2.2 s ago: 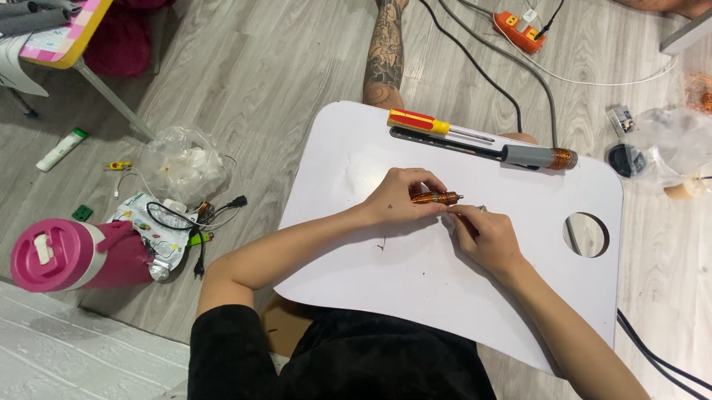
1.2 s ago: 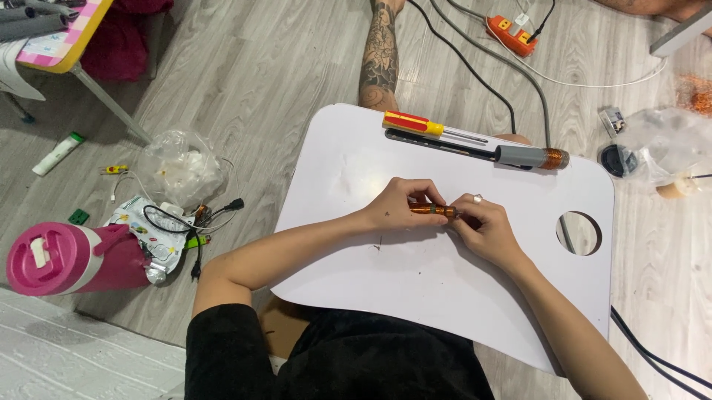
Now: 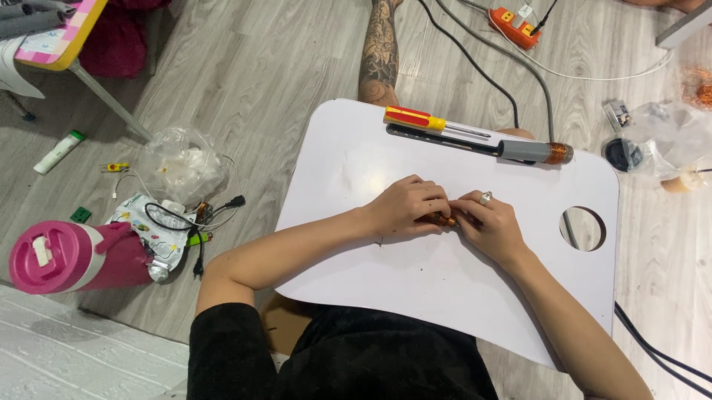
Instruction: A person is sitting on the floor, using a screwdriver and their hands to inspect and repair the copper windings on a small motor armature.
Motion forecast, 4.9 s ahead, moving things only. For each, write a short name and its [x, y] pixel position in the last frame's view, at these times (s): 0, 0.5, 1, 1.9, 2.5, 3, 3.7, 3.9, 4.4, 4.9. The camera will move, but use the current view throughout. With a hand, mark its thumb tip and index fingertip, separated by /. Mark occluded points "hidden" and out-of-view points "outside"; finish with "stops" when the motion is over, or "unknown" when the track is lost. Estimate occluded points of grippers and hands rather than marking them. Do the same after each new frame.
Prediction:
right hand: [456, 211]/[452, 206] [456, 210]/[448, 200] [458, 210]/[451, 199] [484, 202]/[461, 196] [456, 225]/[464, 211] [462, 234]/[465, 200] [471, 225]/[470, 205] [466, 224]/[468, 208] [462, 226]/[465, 209] [454, 223]/[458, 209]

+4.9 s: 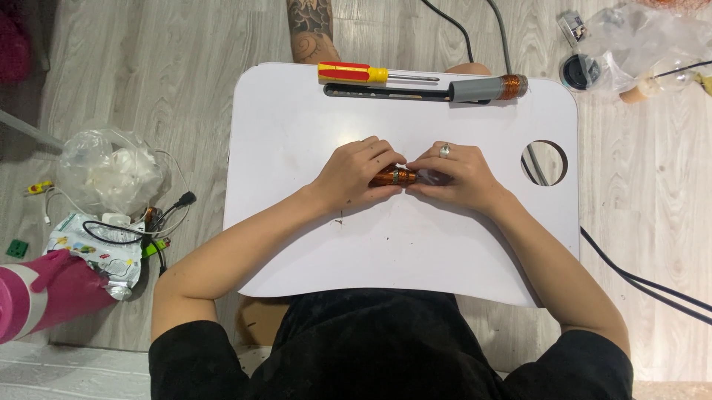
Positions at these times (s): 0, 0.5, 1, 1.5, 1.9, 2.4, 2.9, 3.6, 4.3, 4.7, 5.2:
small copper-wound motor armature: [385, 177] [384, 174] [379, 175] [378, 177] [375, 180] [375, 177] [376, 177] [381, 175] [377, 164] stops
left hand: [404, 187]/[402, 162] [404, 190]/[406, 153] [405, 186]/[409, 151] [398, 186]/[404, 160] [394, 184]/[400, 166] [393, 179]/[402, 163] [396, 180]/[397, 164] [394, 182]/[395, 166] [398, 177]/[399, 152] [387, 171]/[392, 149] [386, 170]/[392, 152]
right hand: [409, 183]/[411, 168] [401, 181]/[404, 165] [403, 173]/[400, 166] [401, 171]/[396, 172] [404, 178]/[397, 179] [399, 179]/[394, 186] [404, 174]/[401, 176] [404, 179]/[390, 188] [401, 182]/[389, 186] stops

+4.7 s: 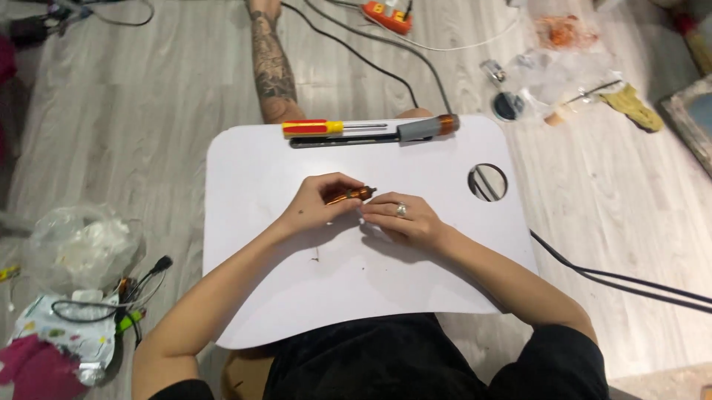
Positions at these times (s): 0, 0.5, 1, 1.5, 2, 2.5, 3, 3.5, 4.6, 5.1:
small copper-wound motor armature: [347, 197] [349, 198] [348, 194] [346, 197] [348, 198] [348, 211] [348, 219] [348, 221] [348, 216] [345, 216]
left hand: [362, 206]/[364, 186] [361, 205]/[364, 189] [361, 198]/[365, 186] [358, 194]/[362, 184] [362, 202]/[365, 189] [366, 222]/[362, 204] [366, 226]/[362, 213] [364, 228]/[362, 218] [370, 225]/[361, 204] [369, 221]/[363, 210]
right hand: [371, 211]/[362, 215] [374, 205]/[366, 215] [376, 208]/[365, 213] [363, 214]/[361, 210] [364, 209]/[369, 194] [371, 210]/[368, 205] [375, 212]/[368, 208] [374, 204]/[365, 205] [368, 216]/[364, 198] [365, 214]/[363, 211]

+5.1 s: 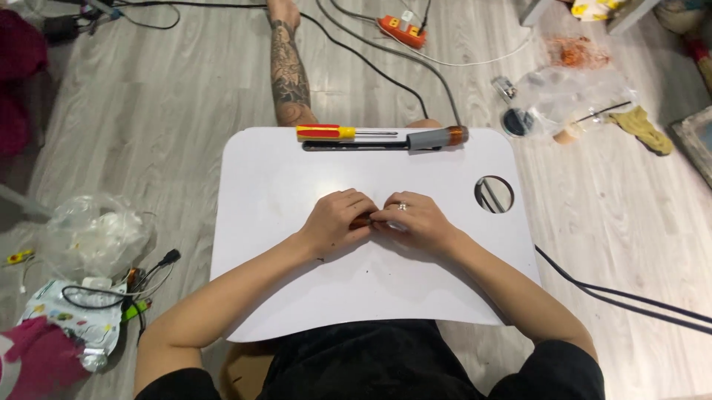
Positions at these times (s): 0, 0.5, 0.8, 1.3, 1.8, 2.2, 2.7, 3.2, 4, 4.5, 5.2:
right hand: [376, 219]/[373, 215] [377, 220]/[380, 221] [370, 221]/[376, 224] [373, 216]/[373, 219] [378, 226]/[371, 224] [376, 226]/[368, 223] [376, 226]/[362, 230] [376, 219]/[365, 225] [386, 227]/[367, 209] [406, 179]/[400, 164] [457, 163]/[458, 116]

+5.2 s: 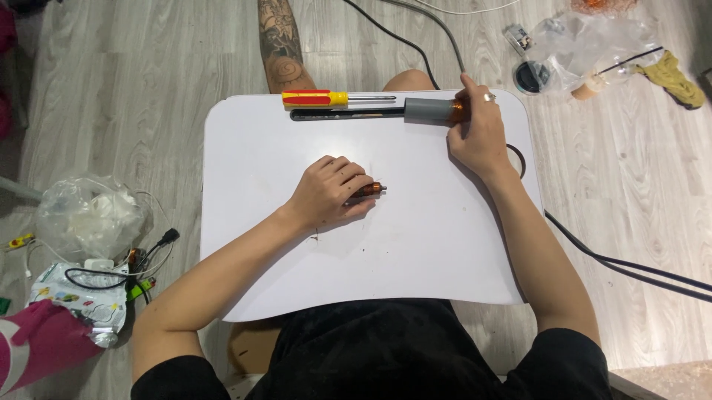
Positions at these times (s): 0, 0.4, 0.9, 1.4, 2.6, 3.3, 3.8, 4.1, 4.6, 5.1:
gray tube spool with copper wire: [437, 111] [423, 122] [373, 159] [362, 165] [350, 162] [351, 164] [356, 174] [350, 188] [350, 199] [356, 191]
left hand: [374, 198]/[371, 183] [379, 203]/[370, 181] [368, 176]/[366, 139] [368, 177]/[371, 151] [359, 169]/[362, 140] [359, 169]/[364, 143] [362, 172]/[370, 153] [357, 188]/[365, 164] [357, 195]/[366, 179] [367, 187]/[374, 176]
right hand: [462, 127]/[462, 74] [444, 139]/[443, 87] [401, 175]/[394, 126] [390, 175]/[376, 144] [382, 176]/[390, 145] [382, 177]/[386, 147] [380, 181]/[380, 155] [377, 188]/[375, 162] [373, 197]/[373, 170] [373, 199]/[376, 172]

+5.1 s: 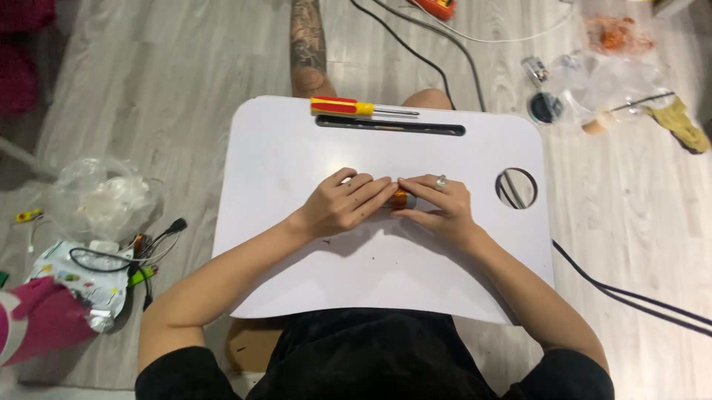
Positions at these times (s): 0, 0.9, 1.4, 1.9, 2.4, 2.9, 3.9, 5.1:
gray tube spool with copper wire: [382, 198] [381, 199] [382, 201] [380, 200] [412, 361] [397, 396] [413, 158] [408, 158]
left hand: [388, 195]/[397, 185] [392, 200]/[398, 187] [392, 204]/[399, 188] [394, 201]/[398, 185] [431, 342]/[440, 381] [346, 355]/[426, 381] [363, 173]/[369, 145] [368, 176]/[376, 150]
right hand: [391, 208]/[399, 181] [392, 212]/[396, 184] [392, 214]/[397, 185] [391, 212]/[397, 185] [472, 366]/[474, 330] [468, 380]/[479, 357] [424, 171]/[432, 144] outside

